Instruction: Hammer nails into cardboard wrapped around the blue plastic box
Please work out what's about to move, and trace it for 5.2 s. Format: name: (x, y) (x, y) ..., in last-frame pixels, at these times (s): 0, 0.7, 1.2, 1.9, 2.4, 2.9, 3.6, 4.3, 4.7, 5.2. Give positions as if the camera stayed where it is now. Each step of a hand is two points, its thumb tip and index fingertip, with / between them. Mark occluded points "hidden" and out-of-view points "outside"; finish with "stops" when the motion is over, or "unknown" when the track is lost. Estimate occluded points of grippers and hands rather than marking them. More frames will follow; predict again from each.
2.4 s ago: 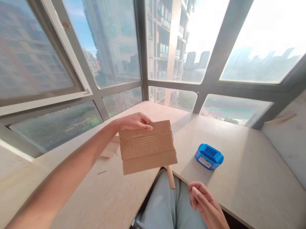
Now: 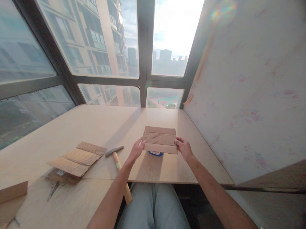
large cardboard sheet: (160, 140) (146, 143) (77, 162) stops
small folded cardboard strip: (11, 202) (11, 202) (11, 202) outside (128, 148) (158, 144) stops
right hand: (174, 140)/(175, 139) (168, 141)/(167, 139) (140, 155)/(141, 150) (145, 168)/(144, 165) (162, 145)/(160, 142) (165, 140)/(167, 140) (167, 142)/(166, 143) unknown

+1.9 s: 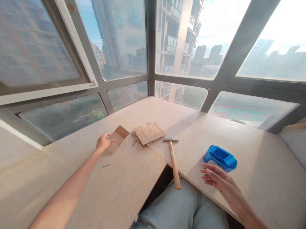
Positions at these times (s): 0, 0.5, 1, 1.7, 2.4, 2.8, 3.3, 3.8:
small folded cardboard strip: (116, 139) (193, 141) (221, 156) (220, 156) (223, 160) (221, 158) stops
left hand: (113, 139)/(110, 136) (192, 137)/(192, 126) (216, 144)/(216, 139) (215, 144)/(218, 145) (218, 145)/(214, 148) (218, 140)/(210, 146) (215, 151)/(212, 142) (215, 148)/(212, 146)
right hand: (207, 169)/(203, 165) (241, 159)/(233, 154) (236, 156)/(238, 158) (236, 160)/(233, 160) unknown

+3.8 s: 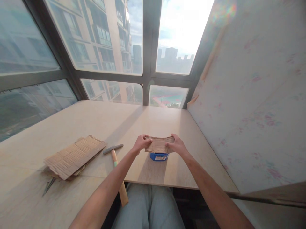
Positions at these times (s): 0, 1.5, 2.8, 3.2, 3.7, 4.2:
small folded cardboard strip: (159, 144) (161, 146) (164, 149) stops
left hand: (153, 141)/(151, 139) (153, 141)/(151, 142) (65, 196)/(65, 192) outside outside outside
right hand: (167, 144)/(170, 135) (167, 143)/(172, 137) (164, 171)/(166, 166) (120, 202)/(122, 194) (120, 215)/(123, 210) (125, 220)/(127, 215)

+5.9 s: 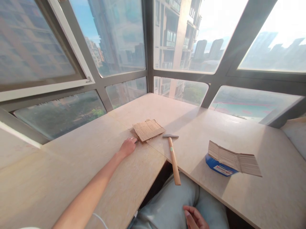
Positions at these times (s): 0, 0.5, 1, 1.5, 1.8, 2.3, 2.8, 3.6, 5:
small folded cardboard strip: (233, 160) (233, 160) (233, 160) (233, 160) (233, 160) (233, 160) (233, 160) (233, 160) (227, 154)
wooden-handled hammer: (173, 157) (173, 157) (173, 157) (173, 157) (173, 157) (173, 155) (208, 148) (280, 186) (241, 159)
bunch of metal nails: (135, 141) (140, 141) (138, 150) stops
metal nail: hidden hidden hidden hidden hidden (130, 150) (157, 143) (223, 144) (219, 141)
left hand: (134, 143)/(137, 143) (141, 143)/(142, 143) (137, 152)/(137, 146) (132, 154)/(133, 155) (131, 155)/(131, 157) (130, 150)/(130, 152) (155, 144)/(152, 142) (227, 144)/(225, 141) (219, 142)/(221, 139)

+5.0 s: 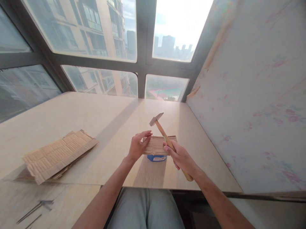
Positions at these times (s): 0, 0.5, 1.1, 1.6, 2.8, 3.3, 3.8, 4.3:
wooden-handled hammer: (169, 144) (170, 144) (172, 144) (176, 148) (173, 150) stops
left hand: (151, 137)/(151, 132) (151, 137)/(151, 135) (151, 138)/(153, 137) (151, 138)/(152, 135) (151, 138)/(153, 138) (151, 139)/(152, 139) (153, 143)/(152, 136) (153, 142)/(153, 138)
right hand: (165, 147)/(164, 146) (166, 147)/(164, 146) (169, 147)/(167, 149) (174, 155)/(177, 161) (173, 158)/(176, 164) (172, 158)/(174, 164) stops

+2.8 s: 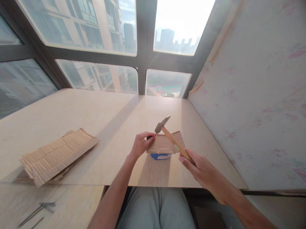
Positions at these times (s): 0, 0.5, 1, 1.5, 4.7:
metal nail: (37, 223) (37, 223) (37, 223) (37, 223) outside
left hand: (155, 136)/(156, 136) (155, 137)/(155, 137) (156, 141)/(155, 133) (156, 140)/(156, 136) outside

